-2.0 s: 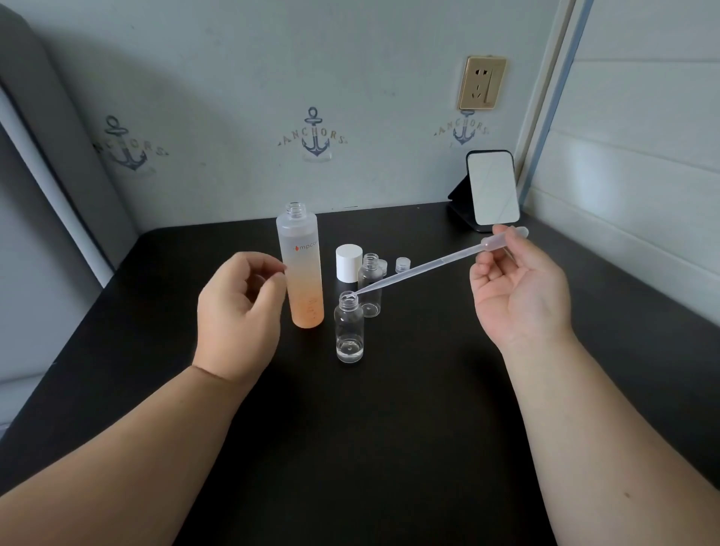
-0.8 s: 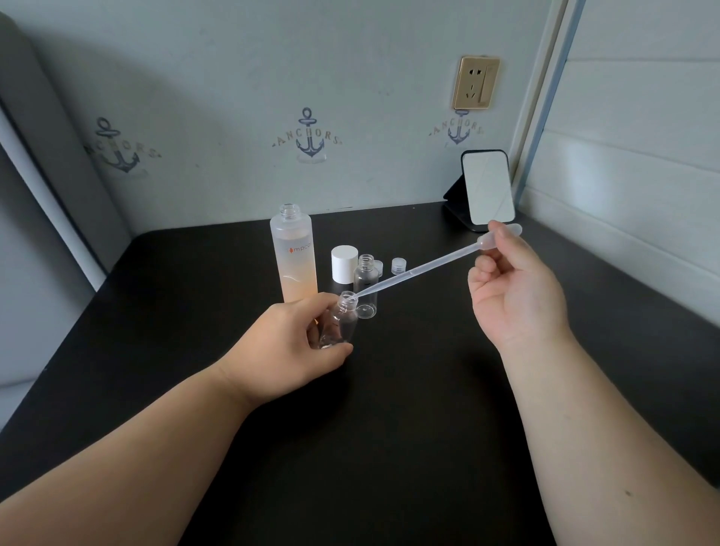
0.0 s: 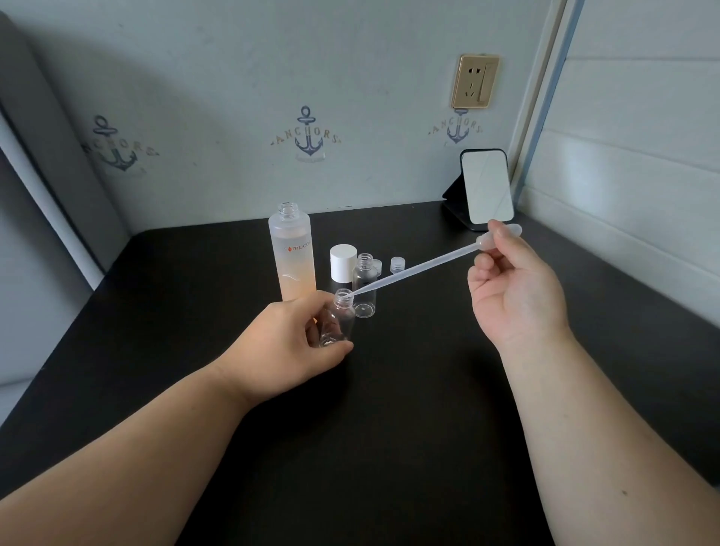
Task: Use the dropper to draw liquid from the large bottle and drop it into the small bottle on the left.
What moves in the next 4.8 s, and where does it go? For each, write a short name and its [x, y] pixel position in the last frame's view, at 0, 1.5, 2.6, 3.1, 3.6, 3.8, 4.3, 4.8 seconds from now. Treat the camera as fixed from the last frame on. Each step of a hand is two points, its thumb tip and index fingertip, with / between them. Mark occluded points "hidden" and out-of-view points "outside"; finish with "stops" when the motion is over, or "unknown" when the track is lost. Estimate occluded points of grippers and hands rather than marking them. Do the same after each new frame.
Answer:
large frosted orange bottle: [294, 266] [311, 266] [320, 278] [325, 281] [325, 281] [320, 278] [312, 270] [307, 261]
plastic dropper: [438, 261] [431, 224] [431, 243] [392, 258] [393, 255] [414, 246] [433, 237] [438, 240]
left hand: [351, 347]/[346, 325] [320, 297]/[313, 264] [308, 303]/[310, 264] [311, 303]/[310, 261] [310, 302]/[308, 259] [307, 300]/[305, 258] [303, 296]/[301, 259] [309, 291]/[304, 268]
right hand: [487, 230]/[492, 232] [496, 226]/[495, 225] [482, 232]/[482, 228] [440, 245]/[438, 235] [447, 242]/[440, 234] [469, 235]/[462, 228] [494, 232]/[489, 228] [501, 230]/[495, 229]

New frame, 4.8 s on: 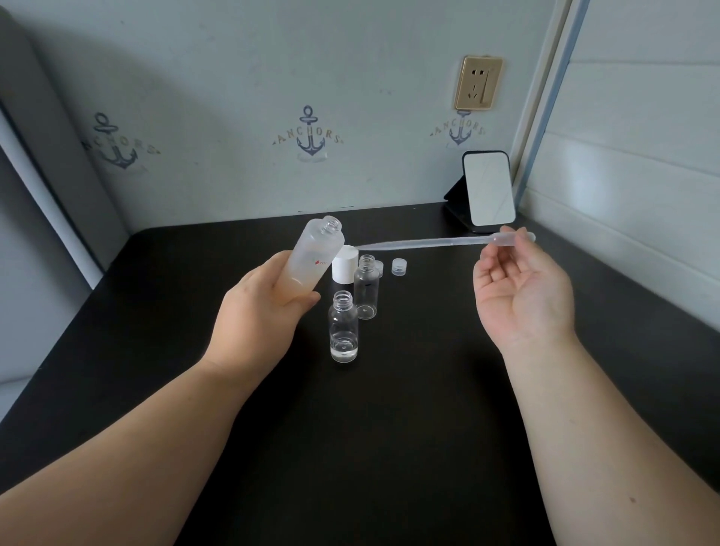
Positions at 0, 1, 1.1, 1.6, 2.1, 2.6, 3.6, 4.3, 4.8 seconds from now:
plastic dropper: [441, 242] [439, 261] [440, 261] [441, 260] [448, 263] [444, 264] [441, 263] [423, 251] [426, 250]
left hand: [310, 292]/[305, 269] [278, 282]/[266, 250] [269, 284]/[269, 256] [358, 350]/[342, 300] [348, 348]/[351, 308] [347, 348]/[348, 308] [349, 348]/[347, 309] [358, 347]/[338, 326] [275, 286]/[262, 263]
right hand: [504, 233]/[498, 232] [493, 235]/[487, 231] [494, 234]/[487, 232] [495, 232]/[490, 231] [498, 230]/[496, 233] [494, 232]/[495, 234] [489, 236]/[490, 231] [484, 243]/[482, 244] [486, 251]/[485, 247]

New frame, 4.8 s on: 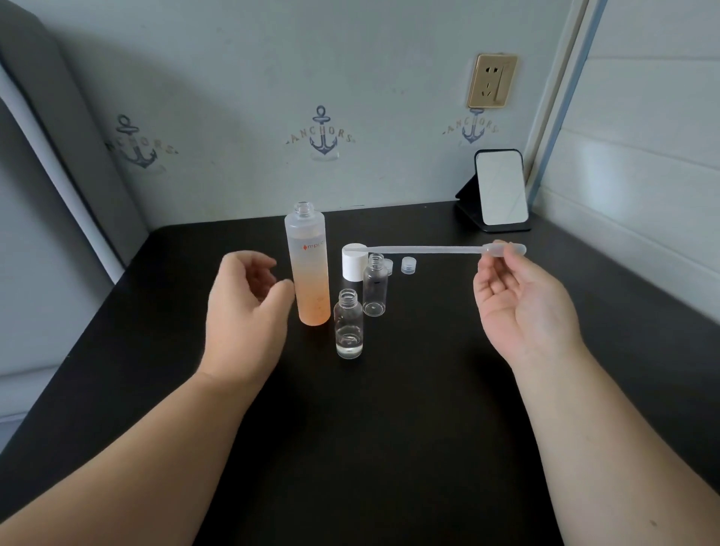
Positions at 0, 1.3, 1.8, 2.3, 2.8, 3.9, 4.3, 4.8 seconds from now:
large frosted orange bottle: [308, 266] [320, 268] [322, 275] [330, 281] [334, 283] [315, 263] [300, 264] [300, 267]
plastic dropper: [435, 250] [448, 237] [449, 246] [415, 258] [394, 266] [452, 244] [445, 265] [445, 268]
left hand: [287, 283]/[275, 261] [320, 294]/[315, 264] [311, 300]/[310, 264] [315, 305]/[314, 265] [319, 306]/[315, 266] [314, 290]/[311, 272] [314, 283]/[293, 258] [295, 282]/[282, 255]
right hand: [496, 251]/[494, 247] [512, 244]/[504, 239] [506, 245]/[506, 242] [467, 254]/[465, 248] [442, 263]/[437, 253] [517, 245]/[524, 247] [507, 248]/[515, 248] [503, 249]/[500, 248]

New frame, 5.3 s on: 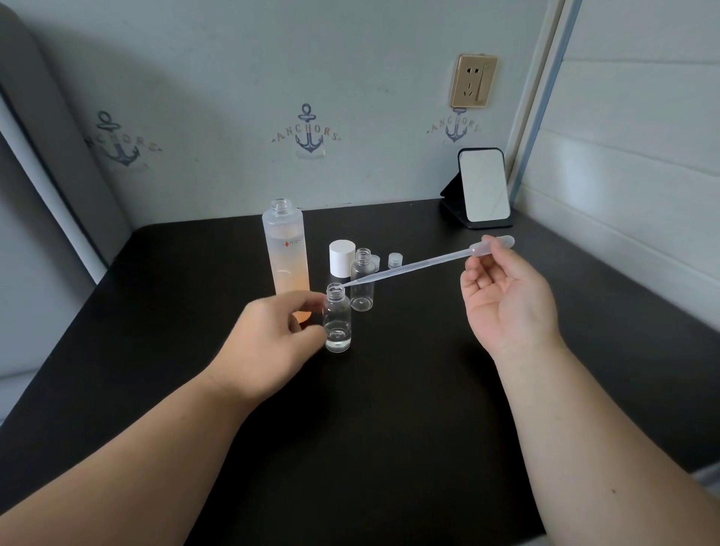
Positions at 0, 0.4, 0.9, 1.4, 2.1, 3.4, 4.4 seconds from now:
large frosted orange bottle: [288, 261] [288, 261] [288, 261] [288, 261] [288, 261] [291, 265] [305, 271]
plastic dropper: [430, 261] [432, 261] [436, 264] [435, 266] [436, 259] [422, 240] [428, 245]
left hand: [319, 327]/[335, 306] [349, 335]/[341, 309] [338, 337]/[345, 321] [336, 338]/[346, 318] [350, 343]/[347, 321] [307, 284]/[292, 259] [296, 298]/[295, 256]

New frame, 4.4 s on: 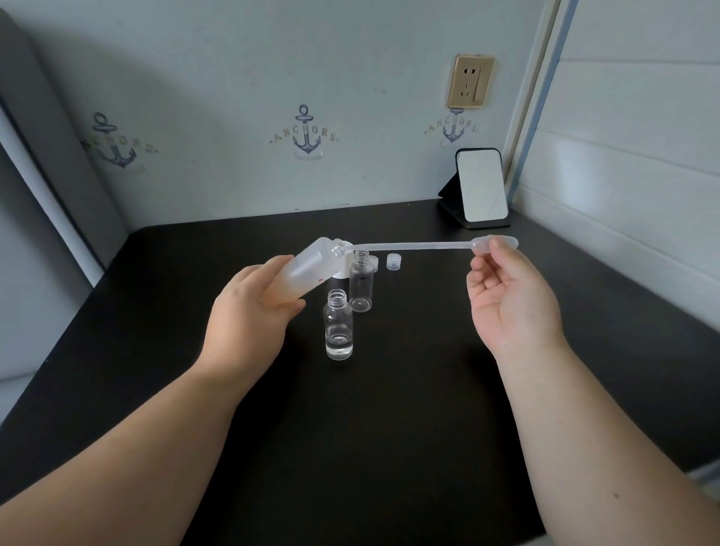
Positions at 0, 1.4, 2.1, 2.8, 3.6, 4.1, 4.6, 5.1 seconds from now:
large frosted orange bottle: [304, 272] [316, 283] [299, 263] [289, 266] stops
plastic dropper: [426, 245] [411, 255] [434, 248] [429, 266] [431, 267] [437, 265] stops
left hand: [295, 299]/[293, 257] [305, 307]/[301, 261] [303, 290]/[297, 265] [310, 283]/[280, 257] [358, 342]/[341, 309] [344, 341]/[342, 317] [342, 343]/[340, 320] [343, 343]/[345, 313]
right hand: [485, 245]/[486, 244] [470, 244]/[464, 241] [497, 243]/[501, 242] [483, 245]/[482, 245] [485, 245]/[482, 242] [488, 242]/[488, 240] [493, 242]/[490, 245] [494, 242]/[493, 246]

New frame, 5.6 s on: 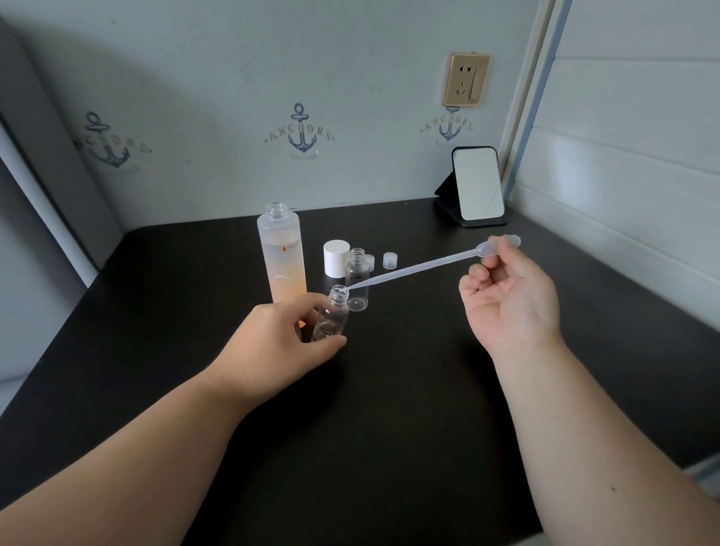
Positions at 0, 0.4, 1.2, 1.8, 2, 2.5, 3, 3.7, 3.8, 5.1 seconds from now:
large frosted orange bottle: [283, 265] [283, 265] [284, 265] [296, 264] [302, 266] [302, 267] [314, 280] [317, 284] [317, 283] [287, 265]
plastic dropper: [435, 263] [431, 252] [426, 248] [417, 229] [419, 231] [426, 238] [419, 253] [391, 262] [398, 259] [428, 261]
left hand: [342, 340]/[339, 315] [352, 348]/[339, 320] [296, 284]/[262, 245] [309, 289]/[299, 264] [307, 290]/[305, 263] [297, 295]/[294, 266] [301, 307]/[295, 266] [304, 307]/[299, 267] [304, 307]/[298, 269] [298, 286]/[283, 262]
right hand: [491, 239]/[487, 242] [490, 240]/[487, 244] [486, 238]/[484, 244] [482, 236]/[475, 239] [483, 236]/[475, 237] [489, 237]/[481, 238] [475, 241]/[477, 245] [444, 252]/[435, 246] [453, 247]/[443, 242] [490, 239]/[483, 248]

